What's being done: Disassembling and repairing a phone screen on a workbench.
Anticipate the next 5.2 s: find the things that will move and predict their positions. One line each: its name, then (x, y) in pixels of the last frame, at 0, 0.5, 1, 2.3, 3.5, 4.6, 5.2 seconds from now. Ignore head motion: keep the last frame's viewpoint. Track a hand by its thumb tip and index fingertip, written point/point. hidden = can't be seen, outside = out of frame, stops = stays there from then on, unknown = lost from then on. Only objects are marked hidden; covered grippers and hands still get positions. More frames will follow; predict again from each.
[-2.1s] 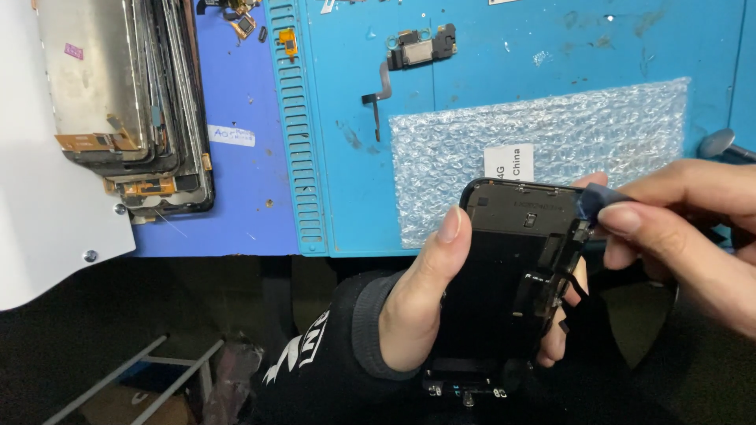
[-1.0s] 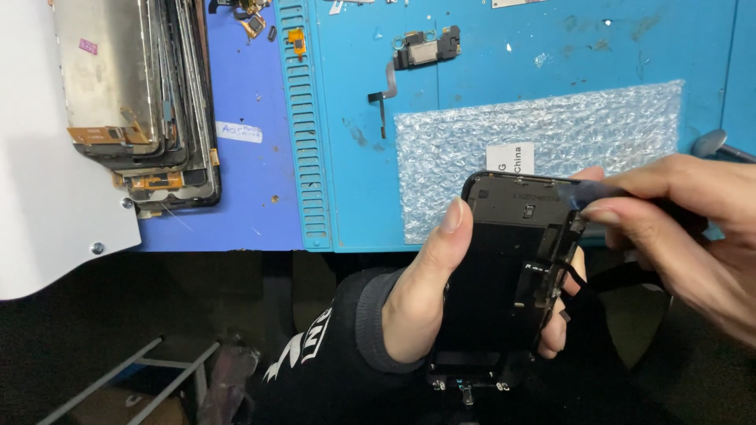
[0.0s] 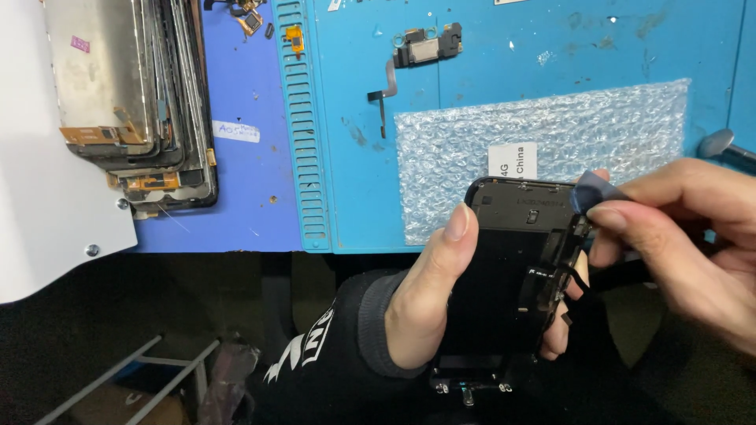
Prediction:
left hand: (451, 196)/(561, 260) (449, 206)/(553, 262) (435, 193)/(561, 249) (455, 196)/(561, 266) (428, 197)/(552, 208) (450, 203)/(565, 221) (447, 197)/(574, 194)
right hand: (613, 214)/(604, 211) (604, 207)/(600, 206) (632, 198)/(604, 180) (613, 204)/(601, 198) (631, 214)/(607, 196) (612, 209)/(609, 213) (609, 219)/(606, 213)

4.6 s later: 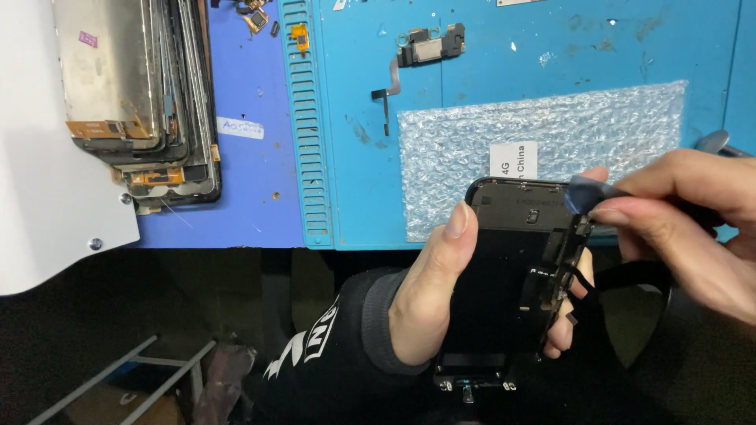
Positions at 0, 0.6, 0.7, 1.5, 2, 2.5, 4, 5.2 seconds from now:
black phone screen assembly: (512, 283) (510, 286) (509, 287) (507, 280) (512, 281) (511, 282) (504, 268) (507, 277)
thin bluish pry strip: (597, 195) (596, 201) (597, 204) (604, 196) (600, 192) (593, 190) (594, 171) (593, 181)
left hand: (452, 196)/(564, 216) (450, 188)/(572, 189) (452, 188)/(573, 189) (439, 195)/(561, 196) (444, 195)/(567, 192) (453, 196)/(571, 187) (435, 169)/(550, 174) (454, 186)/(568, 181)
right hand: (609, 207)/(606, 211) (607, 217)/(603, 211) (609, 222)/(597, 213) (621, 217)/(610, 211) (613, 201)/(601, 200) (603, 195)/(596, 196) (599, 190)/(597, 178) (601, 192)/(598, 188)

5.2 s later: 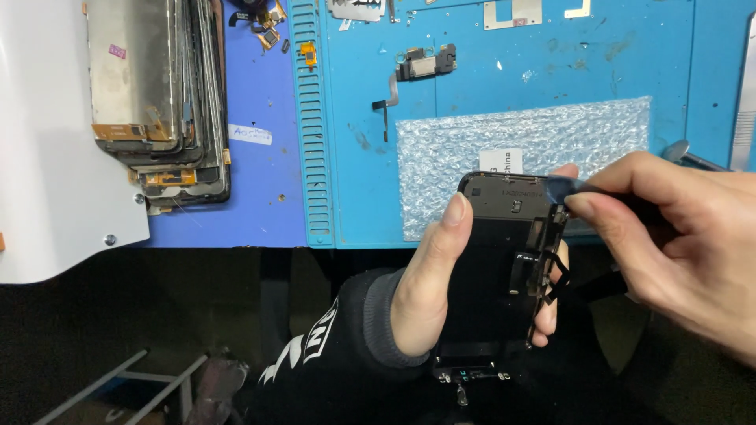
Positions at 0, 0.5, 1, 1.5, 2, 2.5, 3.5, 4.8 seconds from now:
black phone screen assembly: (499, 275) (496, 273) (500, 277) (498, 275) (499, 279) (496, 282) (445, 142) (387, 177)
thin bluish pry strip: (575, 189) (582, 185) (575, 188) (574, 186) (574, 197) (575, 205) (593, 150) (515, 200)
left hand: (449, 190)/(552, 188) (432, 184)/(543, 191) (433, 188)/(542, 199) (436, 188)/(546, 196) (445, 195)/(553, 205) (441, 185)/(539, 281) (409, 353)/(376, 16) (337, 206)/(410, 125)
right hand: (582, 199)/(580, 196) (599, 190)/(585, 193) (589, 202)/(578, 207) (583, 201)/(581, 199) (595, 205)/(593, 202) (586, 218)/(590, 207) (624, 130)/(582, 162) (528, 210)/(528, 232)

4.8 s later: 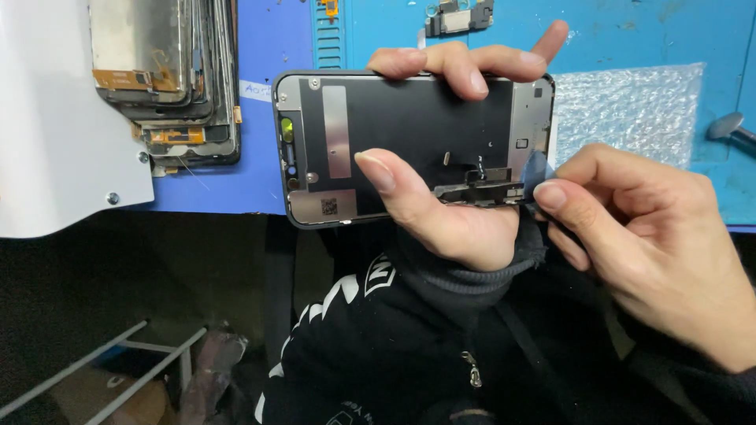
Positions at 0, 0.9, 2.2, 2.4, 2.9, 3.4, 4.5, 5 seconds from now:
black phone screen assembly: (413, 148) (412, 157) (350, 151) (362, 161) (354, 142) (369, 139) (365, 149) (392, 145)
thin bluish pry strip: (534, 183) (532, 186) (531, 279) (490, 228) (469, 191) (482, 201) (493, 239) (529, 249)
left hand: (362, 174)/(438, 96) (366, 180)/(447, 103) (270, 139)/(339, 30) (294, 148)/(351, 57) (293, 131)/(350, 49) (305, 121)/(368, 48) (292, 141)/(361, 66) (330, 142)/(399, 66)

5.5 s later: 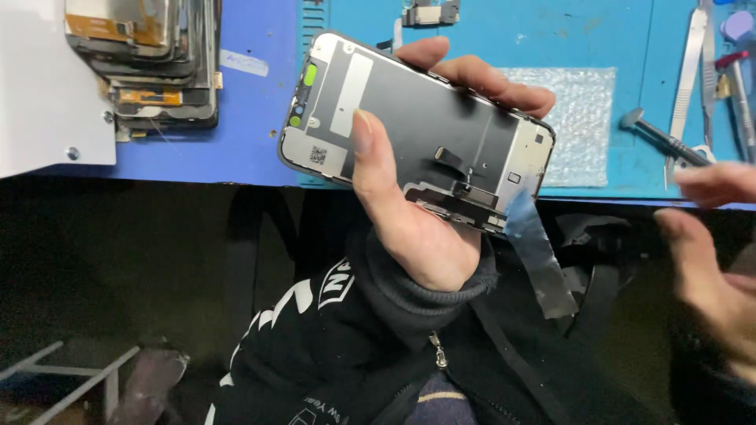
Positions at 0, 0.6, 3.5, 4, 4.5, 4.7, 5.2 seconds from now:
black phone screen assembly: (417, 135) (428, 123) hidden hidden (423, 126) (375, 127) (406, 154)
thin bluish pry strip: (540, 255) (548, 252) hidden hidden (534, 241) (498, 230) (520, 258)
left hand: (356, 139)/(451, 96) (367, 128)/(453, 93) unknown
right hand: (664, 209)/(679, 187) (574, 211)/(536, 216) (585, 185)/(542, 209) (579, 194)/(529, 215) (663, 182)/(644, 177) (590, 257)/(586, 234) (461, 175)/(464, 168)

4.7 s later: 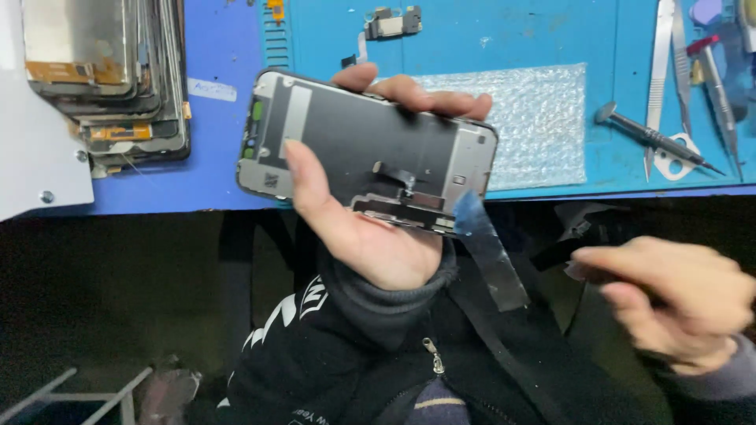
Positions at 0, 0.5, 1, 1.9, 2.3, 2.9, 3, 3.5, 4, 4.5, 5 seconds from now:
black phone screen assembly: (366, 151) (397, 178) (410, 138) (402, 155) (404, 174) (406, 175) (405, 176) (408, 178) (402, 195) (405, 198) (406, 174)
thin bluish pry strip: (491, 253) (515, 279) (533, 254) (537, 252) (513, 241) (519, 247) (518, 247) (518, 247) (514, 251) (517, 254) (510, 239)
left hand: (297, 155)/(391, 104) (327, 158)/(406, 94) (332, 111)/(421, 41) (336, 170)/(427, 107) (355, 193)/(432, 133) (355, 190)/(426, 133) (352, 189)/(425, 129) (360, 194)/(429, 130) (369, 194)/(429, 133) (377, 181)/(437, 132) (370, 186)/(439, 140)
right hand: (595, 269)/(590, 246) (466, 181)/(469, 174) (451, 213)/(460, 211) (601, 222)/(568, 221) (521, 243)/(518, 251) (524, 240)/(522, 251) (525, 242)/(520, 250) (526, 241)/(521, 247) (517, 244)/(518, 256) (519, 248)/(516, 256) (518, 234)/(517, 237)

